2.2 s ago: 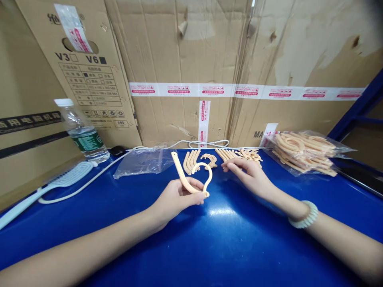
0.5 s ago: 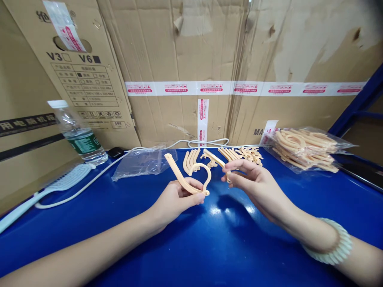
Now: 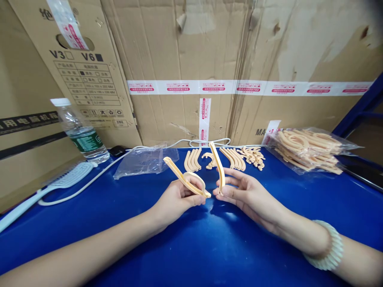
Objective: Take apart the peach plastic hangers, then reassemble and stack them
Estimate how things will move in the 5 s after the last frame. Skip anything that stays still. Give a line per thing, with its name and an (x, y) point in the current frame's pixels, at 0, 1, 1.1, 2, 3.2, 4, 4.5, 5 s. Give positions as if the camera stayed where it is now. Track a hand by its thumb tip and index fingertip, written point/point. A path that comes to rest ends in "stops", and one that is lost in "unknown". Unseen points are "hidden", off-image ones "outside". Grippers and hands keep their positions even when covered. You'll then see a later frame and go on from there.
peach plastic hanger: (189, 183) (199, 191) (198, 191) (194, 182) (209, 191) (210, 178) stops
peach plastic hanger arm: (220, 167) (224, 178) (224, 178) (232, 185) (235, 191) (235, 180) stops
left hand: (210, 200)/(204, 192) (212, 208)/(206, 198) (212, 209)/(206, 198) (207, 191)/(198, 187) (188, 193)/(188, 195) (182, 179)/(186, 182) (181, 178)/(182, 180) (174, 179)/(180, 179)
right hand: (220, 191)/(218, 171) (215, 201)/(215, 192) (215, 202)/(216, 194) (231, 178)/(237, 176) (247, 191)/(248, 191) (250, 181)/(251, 183) (254, 180)/(254, 180) (256, 178)/(254, 180)

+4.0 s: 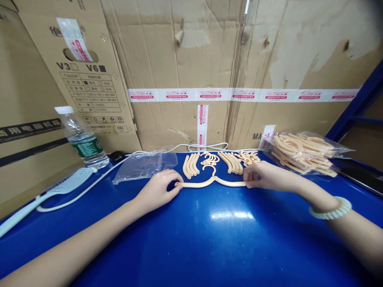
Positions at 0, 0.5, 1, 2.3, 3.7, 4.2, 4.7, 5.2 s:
left hand: (181, 184)/(184, 186) (179, 182)/(180, 184) (173, 184)/(179, 183) (174, 178)/(178, 181) (171, 180)/(177, 182) (170, 180)/(177, 182) (170, 180)/(177, 181) (183, 183)/(191, 176)
right hand: (247, 184)/(248, 187) (251, 184)/(251, 184) (253, 182)/(251, 184) (252, 178)/(249, 183) (255, 180)/(249, 184) (255, 179)/(248, 183) (257, 180)/(248, 184) (252, 176)/(244, 179)

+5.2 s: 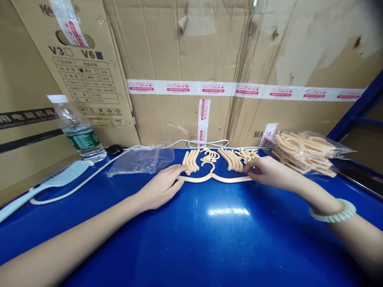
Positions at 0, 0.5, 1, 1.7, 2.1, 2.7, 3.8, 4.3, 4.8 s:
peach plastic hanger arm: (184, 161) (183, 160) (181, 159) (183, 158) (181, 159) (193, 160) (183, 180) (185, 186) (183, 189)
peach plastic hanger hook: hidden hidden hidden (207, 151) (221, 146) (227, 168) (228, 166) (225, 176) (221, 176)
left hand: (183, 179)/(191, 172) (180, 176)/(183, 180) (181, 179)/(186, 177) (167, 172)/(186, 166) (172, 169)/(183, 172) (188, 170)/(197, 174) (203, 192)/(197, 190) (202, 199)/(201, 198) (202, 199)/(205, 203)
right hand: (253, 174)/(245, 176) (249, 173)/(245, 176) (232, 165)/(226, 166) (204, 156)/(207, 156) (223, 145)/(223, 146) (229, 168)/(225, 164) (219, 186)/(217, 178) (215, 192)/(211, 191) (214, 193)/(212, 195)

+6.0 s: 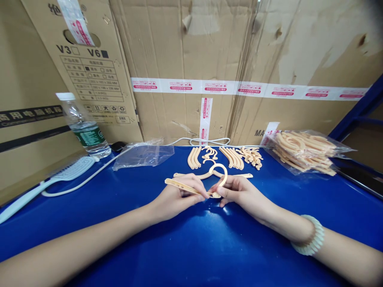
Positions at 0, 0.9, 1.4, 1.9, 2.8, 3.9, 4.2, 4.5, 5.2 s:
peach plastic hanger arm: (186, 187) (188, 195) (188, 193) (189, 188) (191, 179) (188, 177) stops
peach plastic hanger hook: (223, 175) (224, 178) (224, 178) (222, 177) (217, 176) (207, 173) (207, 172) stops
peach plastic hanger arm: (228, 157) (228, 157) (228, 157) (228, 157) (228, 157) (232, 145) (230, 147) (230, 146) (240, 138)
left hand: (205, 196)/(209, 200) (207, 198)/(211, 205) (207, 199)/(211, 205) (209, 200)/(211, 200) (210, 199)/(206, 184) (208, 197)/(201, 183) stops
right hand: (213, 190)/(213, 193) (211, 194)/(216, 194) (214, 193)/(216, 193) (212, 191)/(215, 192) (210, 191)/(210, 186) (238, 150)/(234, 149) (248, 146)/(242, 143) (251, 145)/(246, 149) (245, 154)/(248, 140)

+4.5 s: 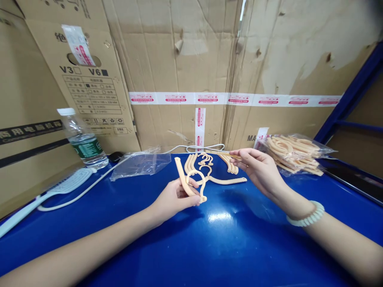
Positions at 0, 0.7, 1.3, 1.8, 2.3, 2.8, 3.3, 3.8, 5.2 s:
peach plastic hanger hook: (202, 178) (200, 177) (199, 181) (200, 190) (200, 190) (201, 189) (201, 191) (200, 188) (210, 177)
peach plastic hanger arm: (223, 153) (231, 144) (218, 172) (217, 178) (221, 179) (221, 178) (224, 180) (224, 181) (219, 179)
left hand: (205, 201)/(197, 188) (203, 200)/(196, 187) (204, 197)/(194, 184) (206, 202)/(195, 193) (205, 202)/(191, 189) (204, 203)/(190, 188) (204, 202)/(190, 188) (203, 201)/(190, 186) (205, 198)/(189, 191)
right hand: (240, 151)/(237, 155) (236, 159)/(239, 147) (212, 192)/(210, 188) (209, 197)/(205, 195) (209, 199)/(207, 192) (208, 198)/(207, 192) (209, 199)/(208, 192) (208, 197)/(206, 193) (205, 201)/(206, 196)

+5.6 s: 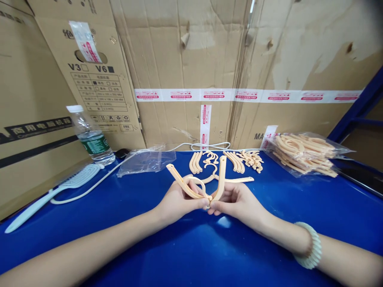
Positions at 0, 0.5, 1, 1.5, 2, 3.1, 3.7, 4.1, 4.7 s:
peach plastic hanger arm: (185, 187) (186, 186) (188, 189) (189, 189) (184, 180) (195, 186) (199, 190) stops
peach plastic hanger hook: (200, 183) (201, 188) (203, 190) (204, 186) (199, 175) (219, 169) stops
peach plastic hanger arm: (221, 180) (225, 178) (217, 191) (205, 177) (229, 181) (234, 189) stops
left hand: (211, 201)/(195, 195) (210, 206)/(197, 195) (212, 209)/(199, 198) (213, 207)/(199, 202) (210, 195)/(196, 189) (186, 186)/(183, 181) (191, 192)/(192, 191) (190, 189)/(195, 185) (192, 189)/(195, 185)
right hand: (208, 205)/(211, 200) (215, 196)/(214, 194) (212, 204)/(215, 204) (209, 201)/(215, 201) (219, 189)/(223, 184) (252, 192)/(252, 191) (248, 193)/(250, 192) (246, 188)/(240, 179) (246, 188)/(243, 186)

